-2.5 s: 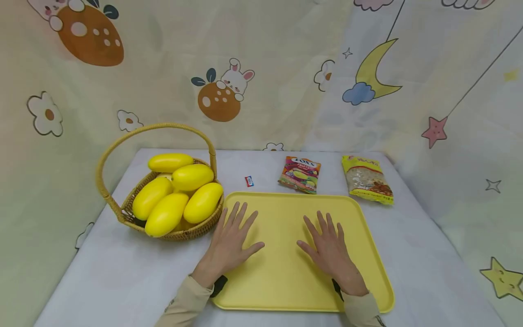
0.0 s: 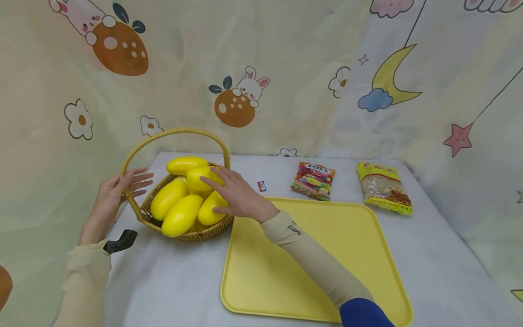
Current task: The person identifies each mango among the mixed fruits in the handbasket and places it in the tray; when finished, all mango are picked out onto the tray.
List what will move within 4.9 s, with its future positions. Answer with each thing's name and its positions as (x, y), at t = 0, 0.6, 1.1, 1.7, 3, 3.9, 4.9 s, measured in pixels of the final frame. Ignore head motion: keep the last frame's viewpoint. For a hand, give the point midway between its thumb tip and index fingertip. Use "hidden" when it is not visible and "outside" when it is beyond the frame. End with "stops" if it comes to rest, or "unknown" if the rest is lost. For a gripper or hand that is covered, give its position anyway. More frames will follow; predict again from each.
yellow mango: (203, 179) (200, 175) (198, 174) (207, 173) (251, 209) (246, 209) (246, 209)
right hand: (208, 196) (196, 174) (196, 174) (206, 173) (249, 210) (234, 196) (186, 167)

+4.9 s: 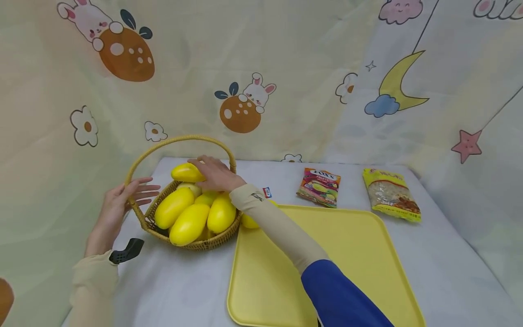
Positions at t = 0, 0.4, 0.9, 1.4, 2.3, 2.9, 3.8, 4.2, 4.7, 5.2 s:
yellow mango: (190, 173) (191, 173) (189, 172) (189, 172) (198, 177) (233, 193) (278, 225) (282, 232) (280, 239) (280, 239)
right hand: (192, 173) (193, 172) (186, 171) (187, 173) (198, 177) (233, 193) (278, 222) (282, 228) (264, 219) (228, 212)

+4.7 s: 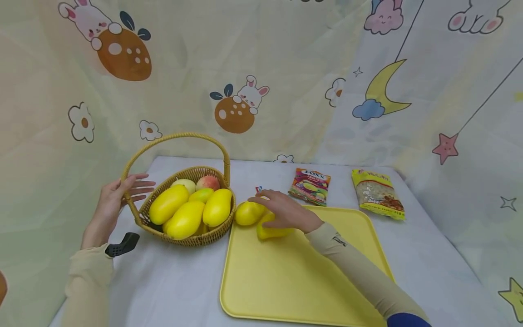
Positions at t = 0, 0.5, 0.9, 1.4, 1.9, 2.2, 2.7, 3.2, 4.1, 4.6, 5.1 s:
yellow mango: (217, 208) (217, 208) (217, 210) (217, 211) (219, 209) (239, 201) (279, 204) (301, 213) (299, 222) stops
right hand: (257, 215) (222, 208) (214, 215) (213, 216) (215, 214) (235, 207) (277, 209) (300, 217) (298, 226) (297, 225) (270, 214)

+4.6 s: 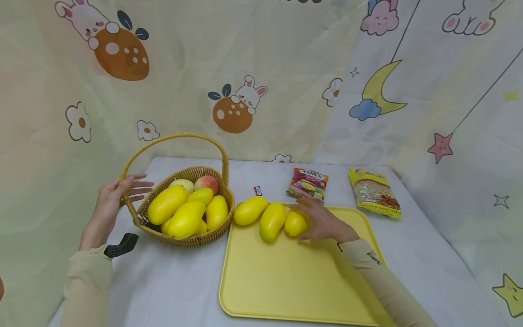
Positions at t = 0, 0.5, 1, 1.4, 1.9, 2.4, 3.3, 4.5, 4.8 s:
yellow mango: (186, 220) (186, 220) (186, 220) (186, 220) (185, 223) (187, 223) (230, 203) (311, 207) (317, 213)
right hand: (295, 224) (269, 213) (219, 210) (193, 221) (182, 225) (182, 225) (228, 205) (312, 209) (317, 215)

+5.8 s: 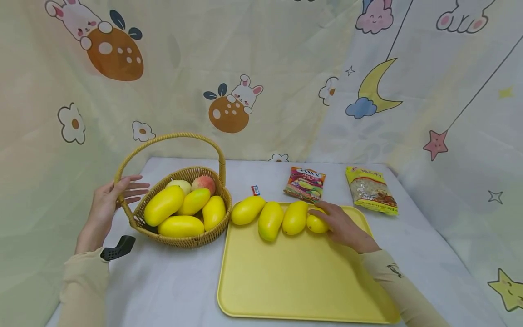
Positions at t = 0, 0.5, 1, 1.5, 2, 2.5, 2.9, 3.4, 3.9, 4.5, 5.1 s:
yellow mango: (163, 205) (163, 205) (163, 205) (163, 205) (163, 205) (163, 205) (163, 205) (160, 207) (159, 209) (163, 211) (189, 205)
right hand: (320, 221) (323, 219) (322, 209) (292, 206) (237, 203) (189, 205) (167, 213) (163, 209) (157, 211) (160, 211) (193, 206)

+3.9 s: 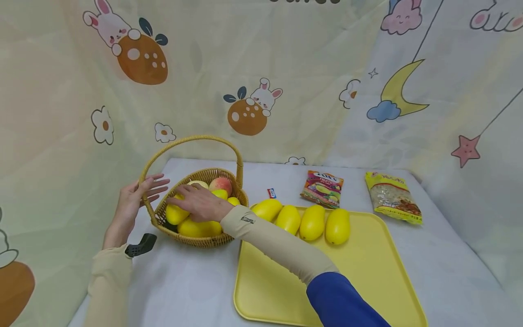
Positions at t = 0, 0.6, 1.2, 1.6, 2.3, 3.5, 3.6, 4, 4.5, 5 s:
yellow mango: (180, 208) (184, 210) (209, 206) (241, 207) (304, 210) (362, 233) (362, 232) (362, 232) (364, 228) (364, 228)
right hand: (177, 210) (180, 211) (211, 206) (243, 208) (307, 214) (365, 235) (364, 236) (369, 231) (357, 220) (301, 211)

